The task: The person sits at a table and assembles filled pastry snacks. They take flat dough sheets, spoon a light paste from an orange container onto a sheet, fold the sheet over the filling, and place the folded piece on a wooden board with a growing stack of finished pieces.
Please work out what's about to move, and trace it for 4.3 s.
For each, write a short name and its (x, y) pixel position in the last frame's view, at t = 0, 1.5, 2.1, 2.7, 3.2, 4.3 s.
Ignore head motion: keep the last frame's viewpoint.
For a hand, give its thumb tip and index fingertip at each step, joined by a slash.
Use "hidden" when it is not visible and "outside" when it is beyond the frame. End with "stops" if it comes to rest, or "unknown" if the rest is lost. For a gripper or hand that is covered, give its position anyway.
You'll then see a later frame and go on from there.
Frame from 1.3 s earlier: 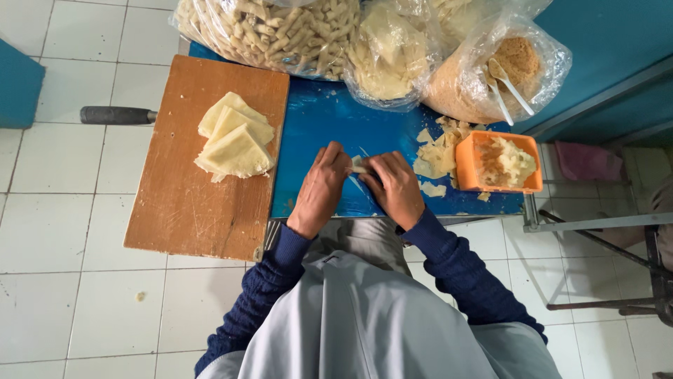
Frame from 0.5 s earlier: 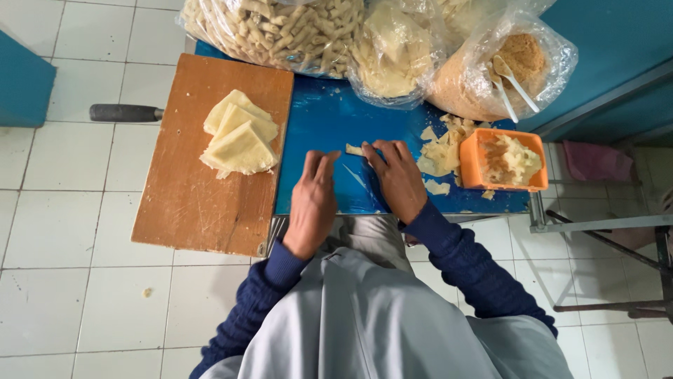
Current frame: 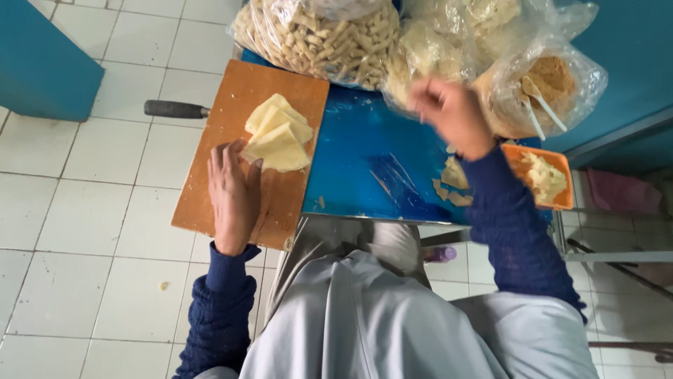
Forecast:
stack of dough sheets: (279, 148) (348, 155) (370, 163) (369, 175) stops
left hand: (259, 163)/(243, 143) (333, 186)/(313, 150) (360, 172)/(366, 159) (374, 176)/(365, 165) (381, 180)/(372, 164) (377, 183)/(368, 176)
right hand: (406, 99)/(405, 93) (359, 149)/(363, 125) (380, 171)/(385, 161) (403, 164)/(397, 167) (394, 174)/(389, 176) (382, 182)/(382, 180)

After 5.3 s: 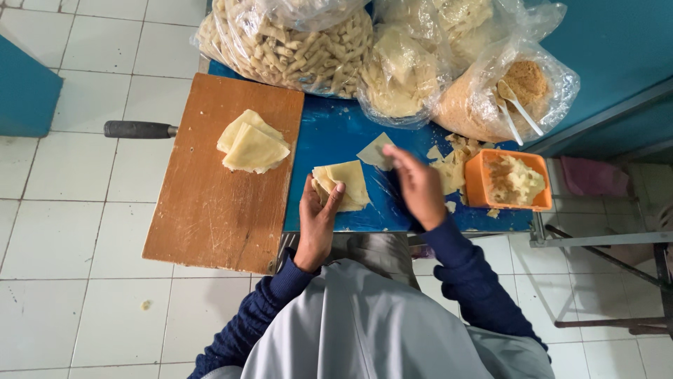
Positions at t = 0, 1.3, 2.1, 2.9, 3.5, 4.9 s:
thin dough sheet: hidden hidden (356, 176) (373, 159) (379, 155) (379, 155)
right hand: (394, 160)/(388, 145) (385, 173)/(382, 164) (366, 182)/(367, 179) (389, 166)/(386, 158) (374, 183)/(375, 169) (396, 161)/(394, 156)

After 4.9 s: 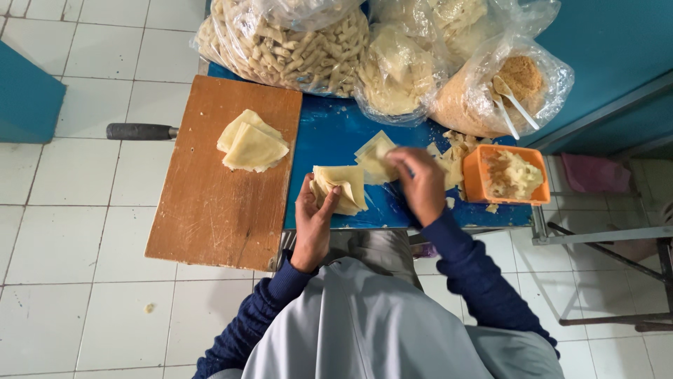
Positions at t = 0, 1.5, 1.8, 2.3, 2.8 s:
thin dough sheet: hidden hidden hidden (355, 178) (402, 153)
left hand: (338, 187)/(333, 175) (332, 187)/(323, 177) (332, 188)/(323, 176) (351, 191)/(344, 178) (333, 187)/(325, 177)
right hand: (395, 159)/(393, 154) (401, 171)/(398, 166) (389, 196)/(380, 188) (362, 195)/(365, 186) (409, 172)/(409, 167)

